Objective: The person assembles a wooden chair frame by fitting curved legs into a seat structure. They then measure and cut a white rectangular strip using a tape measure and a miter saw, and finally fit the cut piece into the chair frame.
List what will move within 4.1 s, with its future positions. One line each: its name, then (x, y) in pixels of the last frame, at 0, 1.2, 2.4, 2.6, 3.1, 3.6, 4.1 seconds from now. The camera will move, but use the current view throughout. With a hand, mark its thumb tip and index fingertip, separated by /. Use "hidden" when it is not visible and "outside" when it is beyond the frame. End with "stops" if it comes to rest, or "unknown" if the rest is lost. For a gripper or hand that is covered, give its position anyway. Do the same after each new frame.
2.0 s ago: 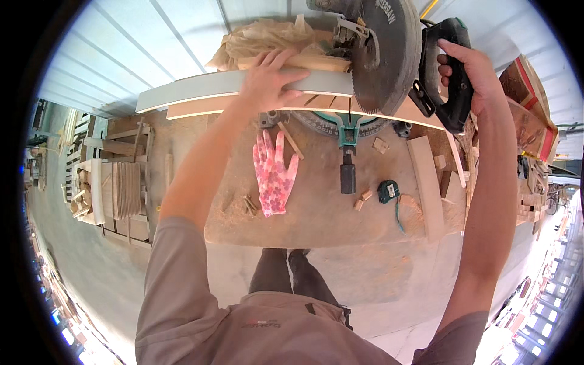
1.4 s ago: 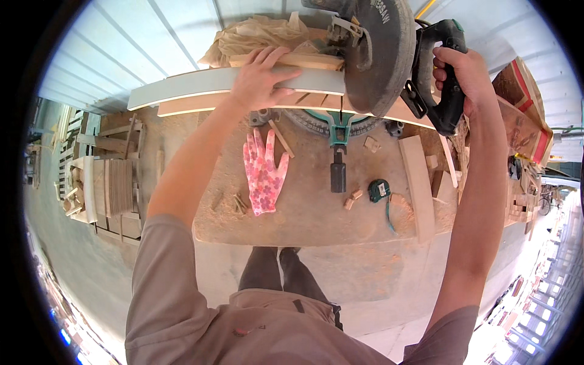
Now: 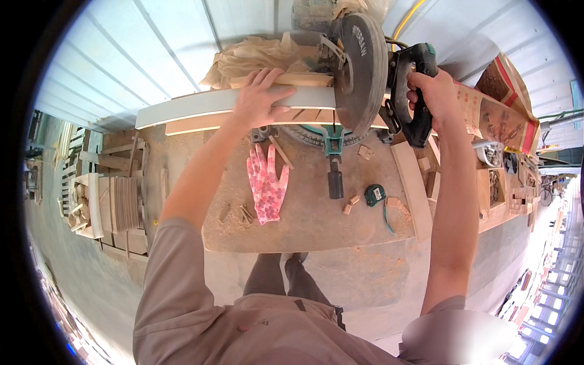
miter saw head with black handle: (372, 73) outside (371, 6) stops
green and black tape measure: (374, 194) (374, 194) (321, 239) (306, 256) (371, 223) (394, 114) (394, 99)
left hand: (285, 108)/(293, 90) (286, 110)/(294, 91) (298, 223)/(303, 218) (286, 241)/(290, 233) (199, 168)/(195, 163) (129, 129)/(128, 128) (174, 108)/(165, 91)
right hand: (410, 79)/(413, 82) outside (307, 239)/(314, 218) (290, 255)/(297, 237) (369, 219)/(368, 211) (389, 122)/(390, 118) (385, 109)/(389, 107)

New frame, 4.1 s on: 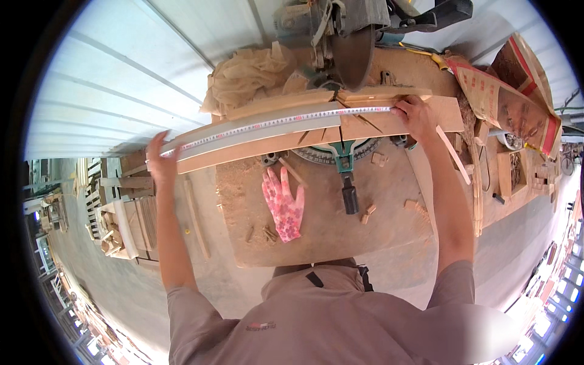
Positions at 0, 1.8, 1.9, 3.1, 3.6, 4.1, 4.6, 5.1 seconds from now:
miter saw head with black handle: (365, 23) (365, 23) (365, 23) (365, 23) (365, 23) (365, 23) (364, 7) (370, 74)
green and black tape measure: (401, 109) (402, 106) (402, 106) (383, 192) (398, 206) (403, 206) stops
left hand: (180, 145)/(166, 132) (237, 147)/(226, 120) (237, 147)/(226, 120) (238, 146)/(226, 119) (241, 141)/(228, 118) stops
right hand: (395, 110)/(399, 106) (395, 111)/(399, 105) (395, 111)/(399, 105) (373, 192)/(378, 190) (384, 210)/(390, 203) (442, 142)/(454, 132) outside (429, 72)/(435, 72)

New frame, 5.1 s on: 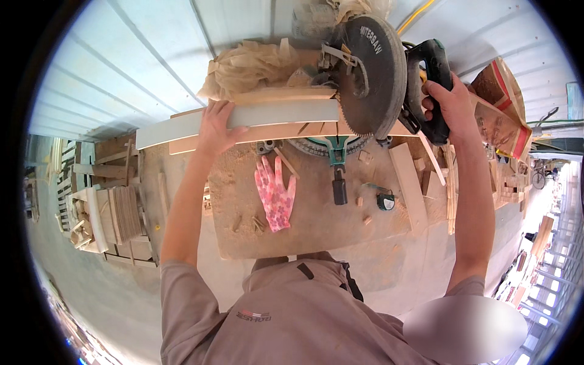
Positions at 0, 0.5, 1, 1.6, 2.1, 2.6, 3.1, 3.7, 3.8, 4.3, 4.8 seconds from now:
white rectangular strip: (237, 116) (237, 116) (237, 115) (232, 117) (231, 117) (230, 118) (228, 119) (223, 255) (238, 262) (299, 249) (394, 265)
miter saw head with black handle: (381, 78) (378, 87) (378, 88) (377, 80) (374, 89) (372, 101) (374, 58) (362, 15) stops
green and black tape measure: (385, 201) (385, 201) (385, 201) (385, 201) (385, 201) (385, 201) (385, 201) (385, 201) (385, 201) (389, 205) (390, 298)
left hand: (242, 130)/(233, 103) (240, 129)/(232, 104) (283, 127)/(277, 88) (288, 123)/(284, 86) (287, 123)/(282, 85) (287, 122)/(283, 84) (217, 136)/(203, 109) (223, 285)/(210, 274) (239, 293)/(226, 282) (283, 279)/(278, 261) (379, 282)/(384, 266)
right hand: (426, 82)/(430, 83) (421, 98)/(424, 92) (420, 102)/(423, 98) (422, 82)/(425, 87) (416, 100)/(417, 100) (407, 121)/(409, 119) (426, 41)/(422, 44) (451, 77)/(455, 69) (422, 158)/(425, 148) (380, 216)/(382, 202) (387, 296)/(389, 290)

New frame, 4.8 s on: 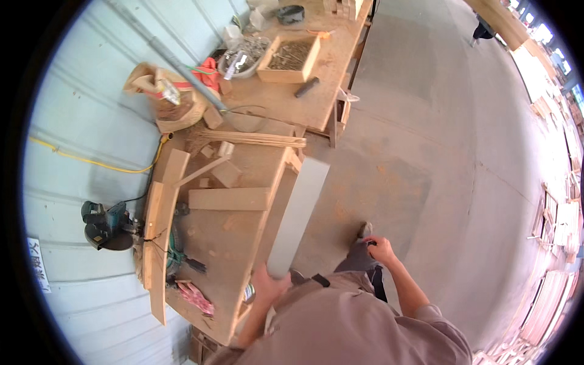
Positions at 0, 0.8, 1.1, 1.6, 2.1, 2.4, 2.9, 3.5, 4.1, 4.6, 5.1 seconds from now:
white rectangular strip: (286, 246) (442, 65) (440, 37) outside outside outside outside outside outside outside outside
green and black tape measure: (371, 244) (484, 53) (472, 62) (459, 68) (453, 22) (442, 8) hidden hidden hidden hidden hidden
left hand: (288, 273)/(271, 262) (425, 89)/(422, 78) (439, 43)/(433, 37) (427, 3)/outside outside outside outside outside outside outside outside
right hand: (368, 245)/(365, 237) (482, 55)/(481, 51) (468, 59)/(467, 60) (460, 70)/(457, 72) (453, 23)/(450, 23) (443, 10)/(440, 10) outside outside outside outside outside

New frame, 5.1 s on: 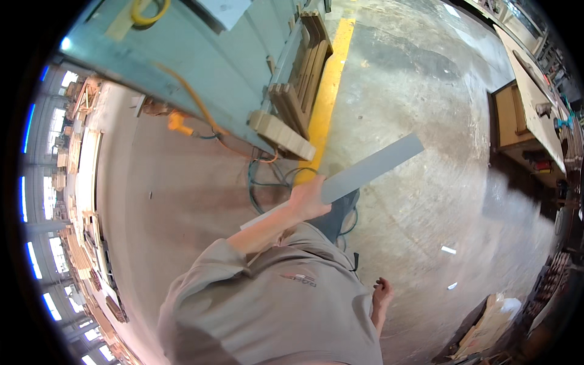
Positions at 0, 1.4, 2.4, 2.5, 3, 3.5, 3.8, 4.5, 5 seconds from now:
white rectangular strip: (334, 187) (368, 42) (320, 21) (323, 20) (328, 18) (335, 17) (344, 5) outside outside
dark curved wooden chair frame piece: (315, 82) (315, 82) (315, 88) (315, 99) (322, 94) (327, 95) (327, 110) (390, 21) outside
left hand: (328, 205)/(323, 181) (348, 81)/(335, 74) (313, 111)/(296, 115) (306, 107)/(289, 105) (317, 101)/(305, 108) (320, 104)/(313, 109) (322, 99)/(315, 109) outside outside
right hand: (377, 285)/(380, 279) (376, 30)/(381, 35) (329, 17)/(321, 14) (330, 16)/(322, 12) (339, 20)/(334, 13) (337, 23)/(337, 16) (348, 8)/(347, 2) outside outside

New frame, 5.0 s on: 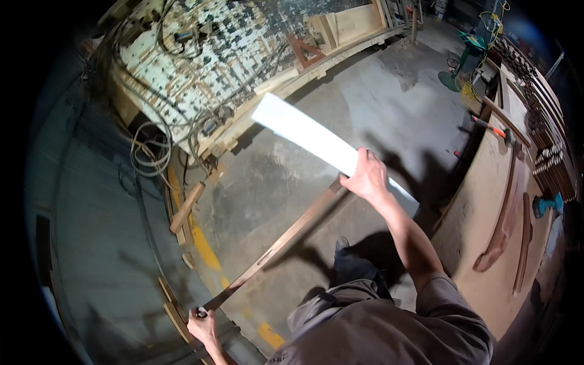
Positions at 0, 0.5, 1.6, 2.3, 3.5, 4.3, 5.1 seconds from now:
white rectangular strip: (342, 157) (401, 54) outside outside (392, 7) (380, 20) outside
dark curved wooden chair frame piece: (278, 245) (337, 85) (373, 8) (366, 3) (357, 14) (355, 15) (355, 1)
left hand: (208, 313)/(201, 313) (262, 115)/(256, 114) (344, 7)/(340, 7) (346, 4)/(344, 4) (326, 15)/(318, 13) (322, 15)/(316, 15) (333, 6)/(329, 1)
right hand: (348, 174)/(360, 154) (401, 65)/(410, 58) outside outside (394, 9)/(394, 6) (384, 21)/(385, 19) outside

